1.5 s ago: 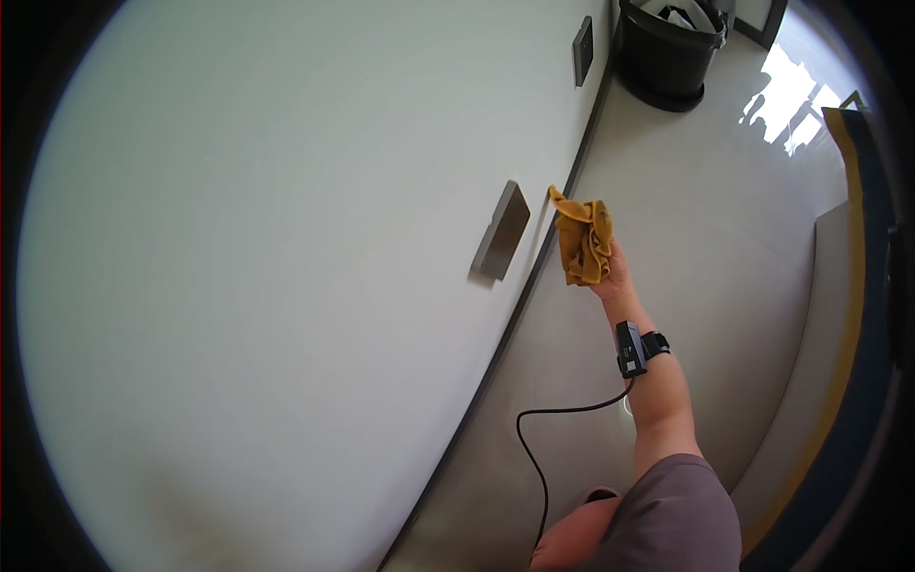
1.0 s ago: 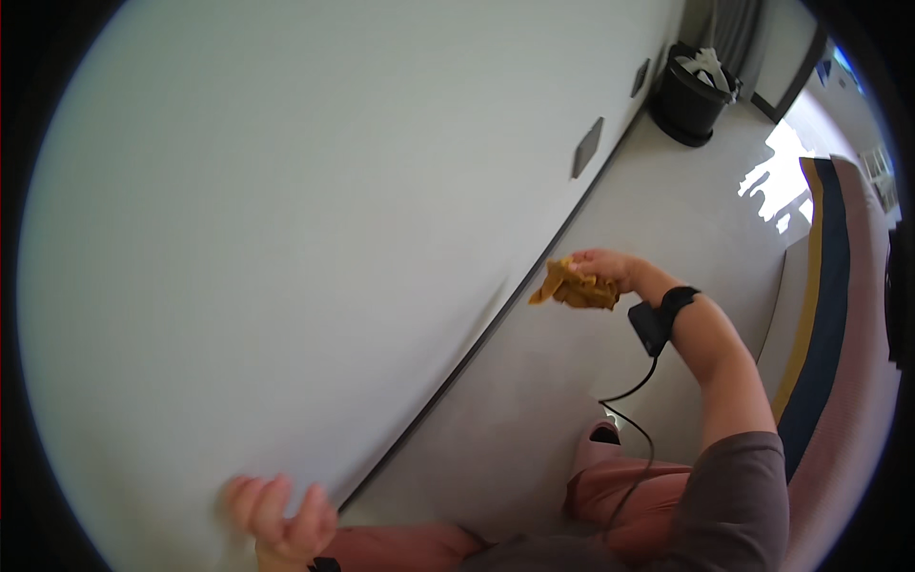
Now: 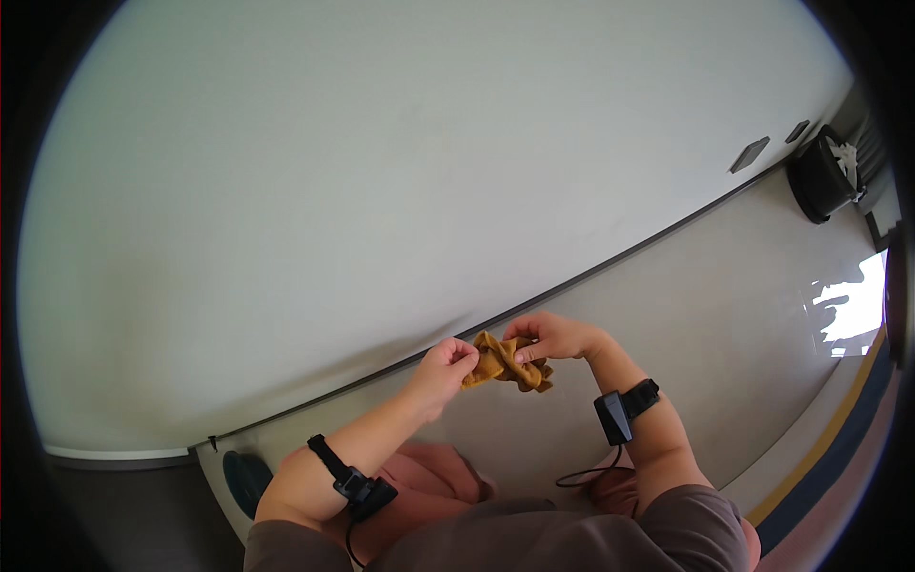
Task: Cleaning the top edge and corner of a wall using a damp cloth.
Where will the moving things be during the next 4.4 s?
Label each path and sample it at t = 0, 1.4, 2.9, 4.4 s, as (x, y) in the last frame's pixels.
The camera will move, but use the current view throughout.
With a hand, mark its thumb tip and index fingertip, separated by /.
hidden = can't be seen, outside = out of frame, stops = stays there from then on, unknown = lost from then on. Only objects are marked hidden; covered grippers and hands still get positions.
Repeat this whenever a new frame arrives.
yellow cloth: (506, 365) (482, 375) (474, 336) (508, 333)
left hand: (475, 356)/(474, 353) (473, 395)/(471, 368) (390, 390)/(394, 374) (367, 404)/(375, 397)
right hand: (515, 358)/(506, 343) (482, 375)/(494, 354) (477, 321)/(480, 319) (503, 331)/(520, 333)

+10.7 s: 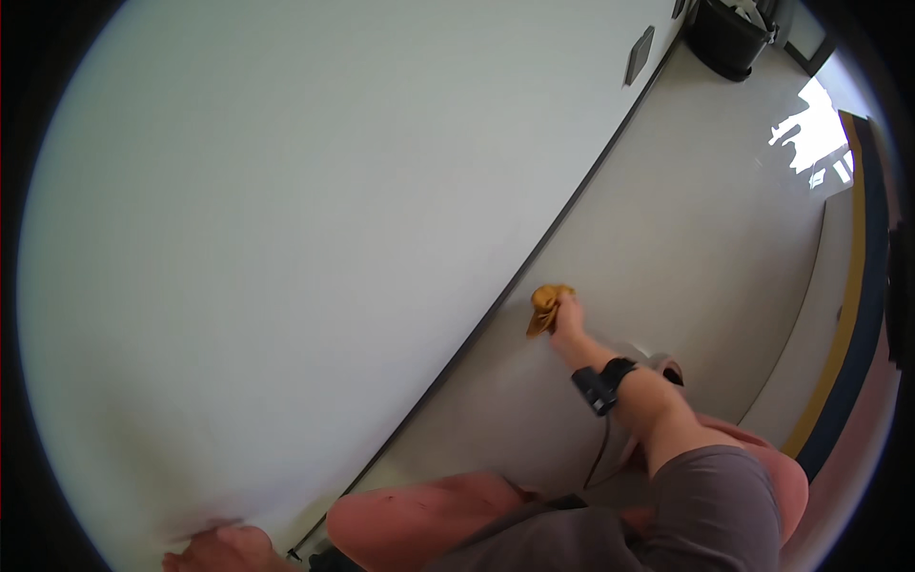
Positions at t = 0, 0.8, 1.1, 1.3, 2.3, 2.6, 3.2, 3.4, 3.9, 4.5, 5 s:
yellow cloth: (548, 305) (480, 402) (483, 403) (488, 395) (522, 356) (534, 337) (549, 309) (551, 305) (539, 304) (537, 313) (541, 303)
left hand: (205, 508)/(180, 511) (271, 566)/outside outside outside outside/(135, 558) outside unknown
right hand: (559, 291)/(556, 287) (480, 403)/(486, 396) (481, 404)/(485, 398) (478, 393)/(476, 388) (509, 349)/(524, 347) (526, 327)/(542, 326) (543, 293)/(552, 299) (539, 291)/(555, 300) (529, 292)/(550, 302) (522, 300)/(544, 314) (527, 286)/(549, 300)

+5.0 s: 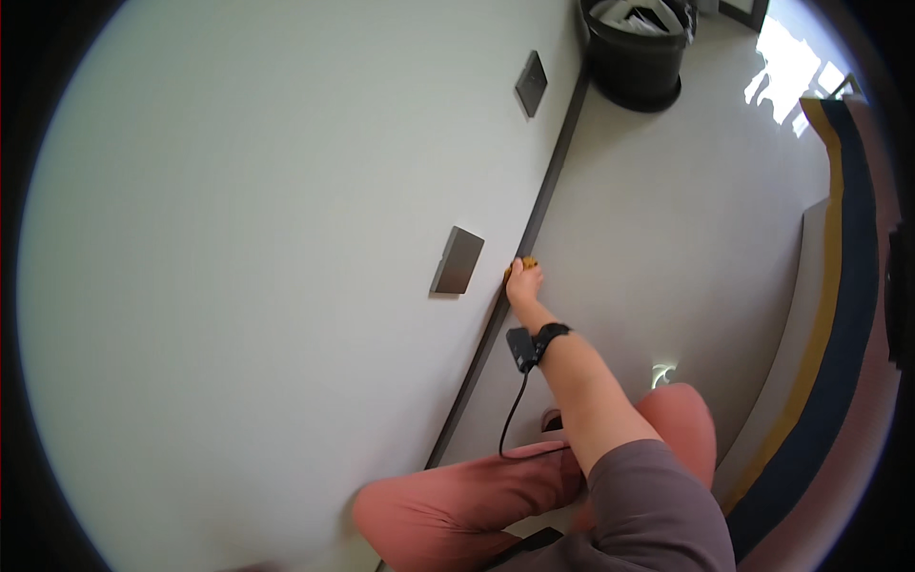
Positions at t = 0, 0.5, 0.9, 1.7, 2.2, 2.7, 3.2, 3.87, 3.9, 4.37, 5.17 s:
yellow cloth: (525, 265) (510, 269) (521, 285) (503, 318) (538, 226) (532, 227) (560, 167) (575, 92) (575, 93) (701, 103) (559, 207)
black trash bin: (636, 50) (636, 50) (636, 50) (636, 50) (636, 50) (636, 50) (636, 50) (653, 39) (654, 40) (767, 78) (799, 118)
right hand: (513, 255)/(531, 262) (508, 260)/(529, 269) (511, 270)/(524, 283) (494, 309)/(509, 310) (528, 215)/(539, 222) (519, 218)/(539, 218) (546, 158)/(554, 169) (568, 64)/(587, 43) (571, 67)/(589, 47) (696, 82)/(721, 73) (557, 191)/(574, 192)

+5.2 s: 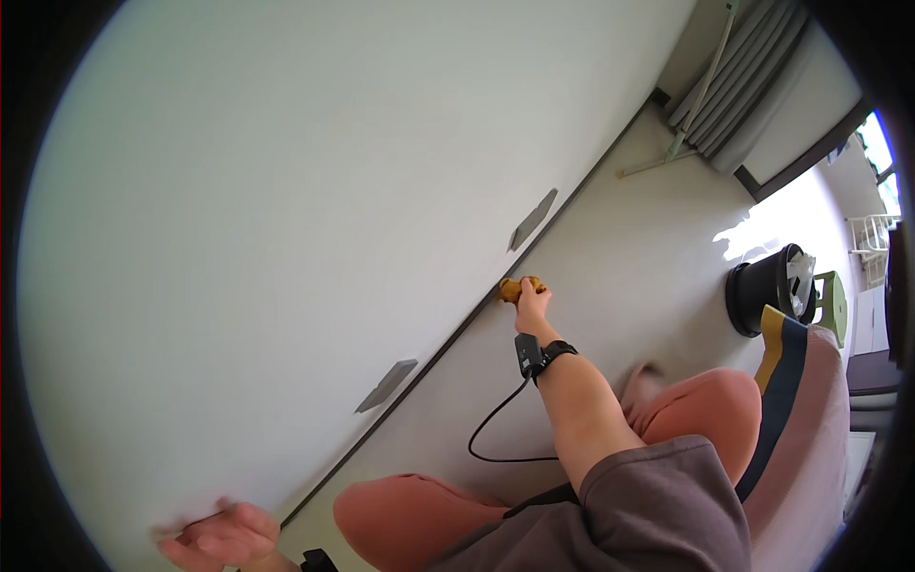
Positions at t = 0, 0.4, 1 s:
yellow cloth: (518, 289) (510, 285) (539, 246)
left hand: (227, 508)/(180, 525) (201, 490)/(147, 506) (205, 523)/(155, 531)
right hand: (523, 274)/(536, 279) (503, 276)/(519, 277) (530, 238)/(547, 240)

